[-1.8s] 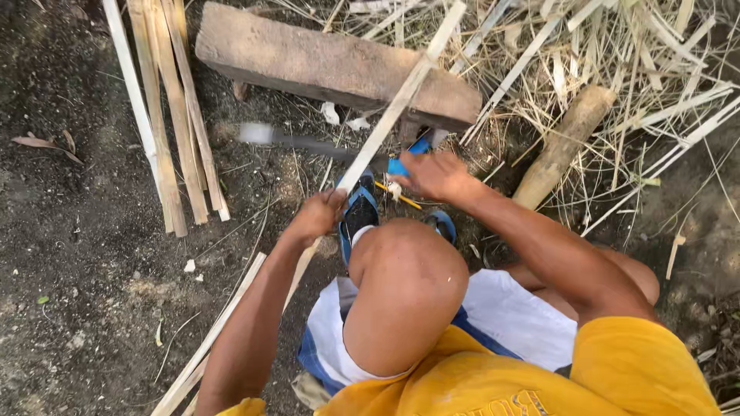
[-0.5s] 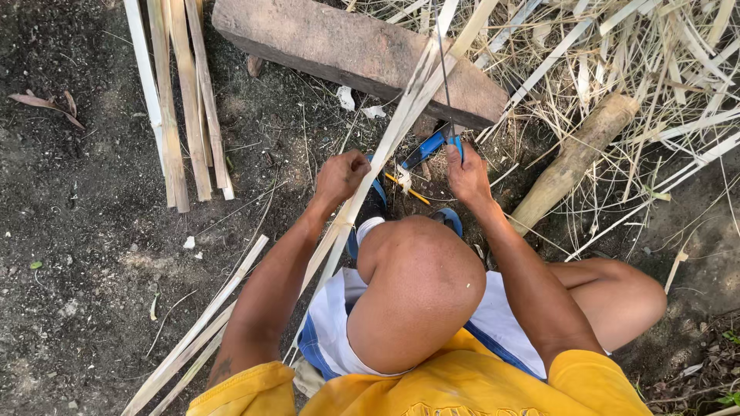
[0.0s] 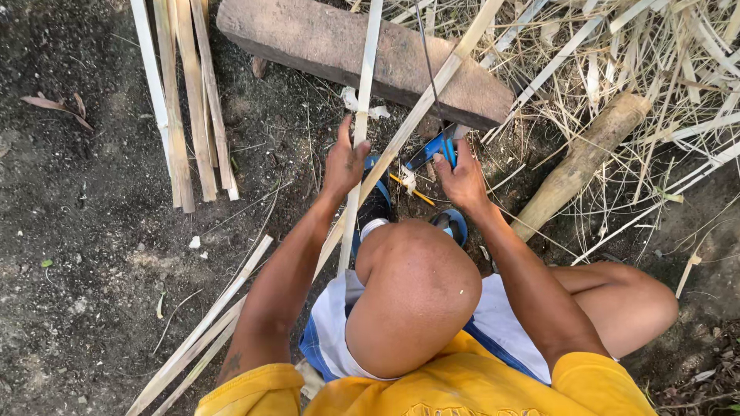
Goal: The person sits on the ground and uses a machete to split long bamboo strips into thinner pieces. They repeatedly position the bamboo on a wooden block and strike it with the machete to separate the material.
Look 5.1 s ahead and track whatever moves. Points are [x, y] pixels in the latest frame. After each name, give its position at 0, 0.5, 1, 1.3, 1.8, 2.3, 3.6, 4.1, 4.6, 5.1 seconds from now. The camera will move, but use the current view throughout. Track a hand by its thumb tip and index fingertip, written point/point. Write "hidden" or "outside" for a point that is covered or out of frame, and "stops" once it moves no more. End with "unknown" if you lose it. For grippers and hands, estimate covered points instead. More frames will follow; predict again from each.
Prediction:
machete with blue handle: [435, 87] [395, 81] [430, 86] [446, 93] [474, 82] [364, 155] [480, 80] [576, 48] [377, 151] [426, 107]
long bamboo strip: [361, 194] [361, 194] [361, 194] [363, 192] [360, 170] [375, 156] [341, 187] [319, 205] [359, 176] [340, 187]
pale thin bamboo offcut: [362, 121] [365, 60] hidden hidden hidden hidden hidden hidden hidden hidden
left hand: [366, 143]/[347, 116] [345, 106]/[350, 98] [379, 29]/outside [380, 162]/[371, 151] [363, 173]/[360, 172] [370, 170]/[367, 177] [336, 190]/[332, 192] [316, 215]/[309, 212] [363, 184]/[351, 174] [342, 194]/[335, 187]
right hand: [435, 156]/[447, 150] [422, 135]/[430, 137] [445, 164]/[449, 175] [454, 168]/[468, 166] [482, 144]/[499, 152] [429, 176]/[449, 166] [492, 137]/[506, 141] [558, 97]/[566, 111] [428, 191]/[450, 182] [470, 148]/[492, 149]

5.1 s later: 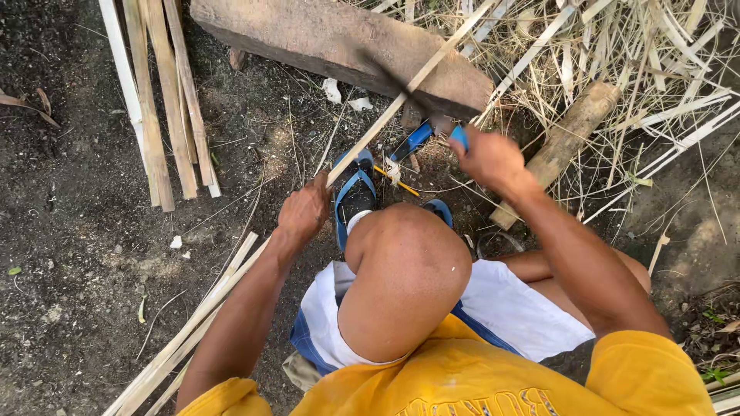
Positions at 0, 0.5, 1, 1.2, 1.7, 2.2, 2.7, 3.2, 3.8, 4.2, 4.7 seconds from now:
machete with blue handle: [410, 97] [365, 128] [367, 108] [379, 94] [444, 47] [424, 73] [446, 51] [436, 59] [470, 60] [426, 83] [392, 114]
long bamboo strip: [328, 181] [346, 169] [332, 172] [320, 179] [310, 199] [297, 206] [274, 212] [199, 84] [374, 72] [354, 146] [336, 175]
left hand: [329, 189]/[322, 182] [354, 169]/[347, 171] [338, 171]/[333, 180] [327, 185]/[325, 185] [309, 194]/[306, 205] [306, 200]/[299, 185] [353, 161]/[362, 158] [292, 61]/[278, 38] [350, 126]/[345, 119] [361, 152]/[358, 142] [339, 176]/[330, 192]
right hand: [456, 137]/[477, 137] [415, 168]/[432, 152] [412, 160]/[431, 151] [436, 140]/[454, 135] [469, 96]/[487, 100] [465, 122]/[486, 121] [468, 120]/[488, 115] [463, 141]/[471, 131] [473, 146]/[489, 136] [457, 147]/[471, 147] [425, 157]/[444, 151]

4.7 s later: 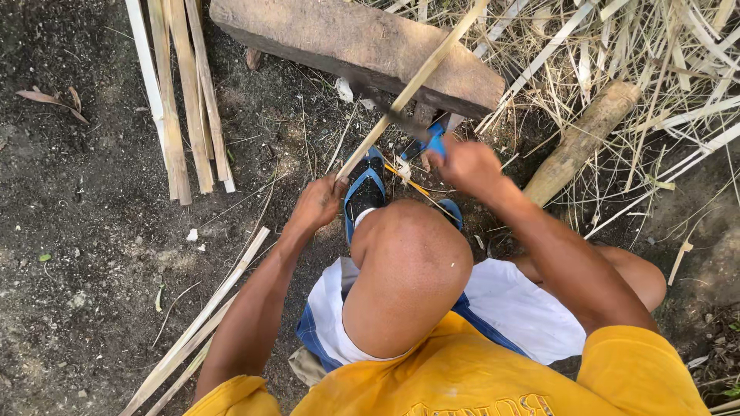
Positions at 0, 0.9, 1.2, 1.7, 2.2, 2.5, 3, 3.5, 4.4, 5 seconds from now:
machete with blue handle: [397, 118] [360, 150] [375, 129] [381, 125] [429, 77] [402, 129] [394, 110] [457, 61] [496, 50] [395, 122]
long bamboo strip: [341, 177] [335, 178] [325, 189] [336, 175] [321, 190] [319, 194] [342, 177] [331, 182] [317, 212] [325, 192]
left hand: [345, 178]/[335, 193] [329, 179]/[325, 186] [322, 192]/[319, 197] [343, 175]/[332, 177] [332, 195]/[320, 193] [322, 201]/[311, 201] [349, 176]/[341, 184] [337, 184]/[324, 193] [318, 219]/[320, 199] [328, 192]/[318, 198]
right hand: [428, 160]/[448, 155] [431, 166]/[446, 160] [442, 160]/[461, 155] [431, 172]/[450, 166] [464, 129]/[483, 132] [471, 165]/[485, 157] [441, 158]/[461, 154] [483, 114]/[499, 119] [503, 98]/[520, 108] [437, 172]/[459, 167]

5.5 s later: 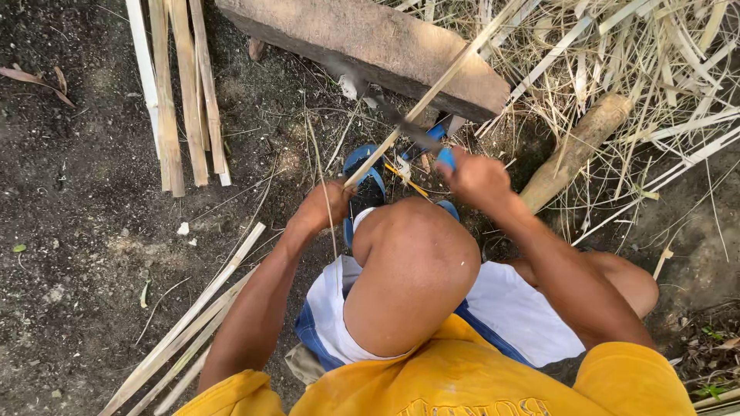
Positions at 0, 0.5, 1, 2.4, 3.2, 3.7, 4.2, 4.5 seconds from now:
machete with blue handle: [393, 113] [380, 127] [374, 135] [413, 82] [390, 107] [429, 76] [460, 60] [380, 114]
long bamboo strip: [347, 185] [331, 189] [352, 167] [354, 156] [355, 171] [357, 163] [320, 185] [355, 161]
thin bamboo sliver: hidden hidden hidden hidden [334, 141] [362, 110] [337, 117] [350, 121]
left hand: [353, 185]/[344, 192] [331, 194]/[327, 211] [348, 164]/[345, 172] [383, 138]/[371, 129] [351, 174]/[348, 187] [357, 171]/[345, 168] [321, 188]/[314, 193] [357, 167]/[355, 172]
right hand: [439, 167]/[457, 159] [441, 162]/[456, 154] [423, 178]/[442, 164] [448, 146]/[467, 134] [437, 164]/[452, 158] [461, 140]/[477, 138] [495, 118]/[505, 115] [435, 169]/[451, 146]

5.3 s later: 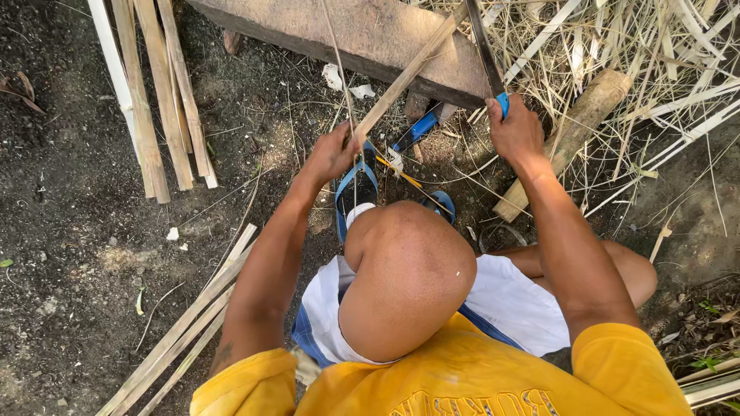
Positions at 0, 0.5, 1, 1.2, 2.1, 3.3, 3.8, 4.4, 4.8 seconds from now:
machete with blue handle: [483, 46] [519, 34] [491, 68] [471, 66] [446, 70] [429, 52] [491, 65] [415, 80] [439, 62]
long bamboo strip: [356, 139] [318, 184] [339, 180] [339, 180] [342, 163] [358, 179] [341, 181] [337, 170] [338, 173]
thin bamboo sliver: [347, 98] [339, 117] [336, 40] [365, 68] hidden hidden hidden hidden hidden
left hand: [357, 139]/[354, 141] [326, 185]/[320, 174] [374, 83]/[359, 63] [385, 87]/[380, 75] [340, 159]/[337, 179] [354, 176]/[353, 201] [342, 181]/[337, 193] [339, 173]/[331, 177] [351, 173]/[338, 166]
right hand: [489, 100]/[502, 109] [509, 95]/[518, 108] [484, 138]/[492, 147] [466, 141]/[476, 149] [469, 152]/[484, 134] [469, 110]/[487, 111] [504, 113]/[518, 116] [461, 145]/[478, 142] [472, 124]/[490, 130]

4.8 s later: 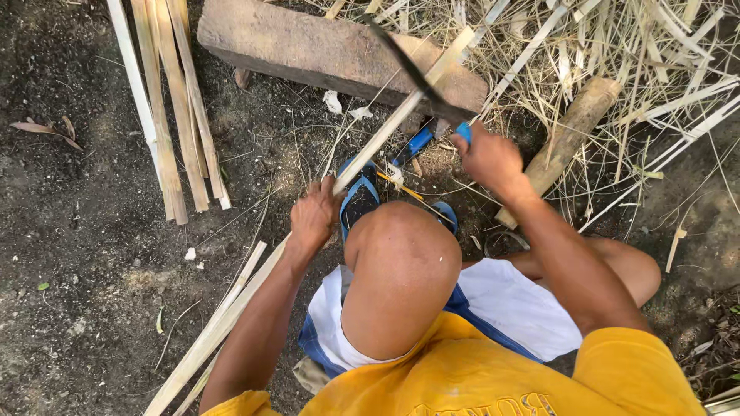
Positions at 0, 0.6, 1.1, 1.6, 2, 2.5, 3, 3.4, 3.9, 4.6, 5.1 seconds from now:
machete with blue handle: [419, 81] [365, 133] [428, 81] [367, 87] [349, 116] [337, 105] [297, 155] [344, 125] [429, 102] [491, 91] [436, 95]
long bamboo strip: [333, 192] [336, 187] [311, 224] [260, 273] [168, 413] stops
bunch of bamboo shavings: hidden hidden hidden hidden [207, 223] [207, 223] [214, 219] [238, 160] [378, 133] outside [429, 94]
left hand: [343, 191]/[331, 185] [338, 183]/[336, 193] [360, 184]/[348, 161] [312, 227]/[303, 210] [307, 239]/[296, 235] [332, 172]/[308, 150] [247, 240]/[239, 243] [276, 188]/[275, 184] [360, 146]/[360, 127] [413, 23]/[415, 21] [391, 116]/[382, 125]
right hand: [456, 136]/[475, 141] [426, 175]/[443, 169] [461, 138]/[479, 139] [411, 150]/[425, 152] [389, 161]/[406, 162] [381, 161]/[399, 166] [345, 184]/[359, 180] [380, 169]/[395, 169] [446, 173]/[456, 182] [473, 172]/[469, 171] [450, 153]/[450, 168]

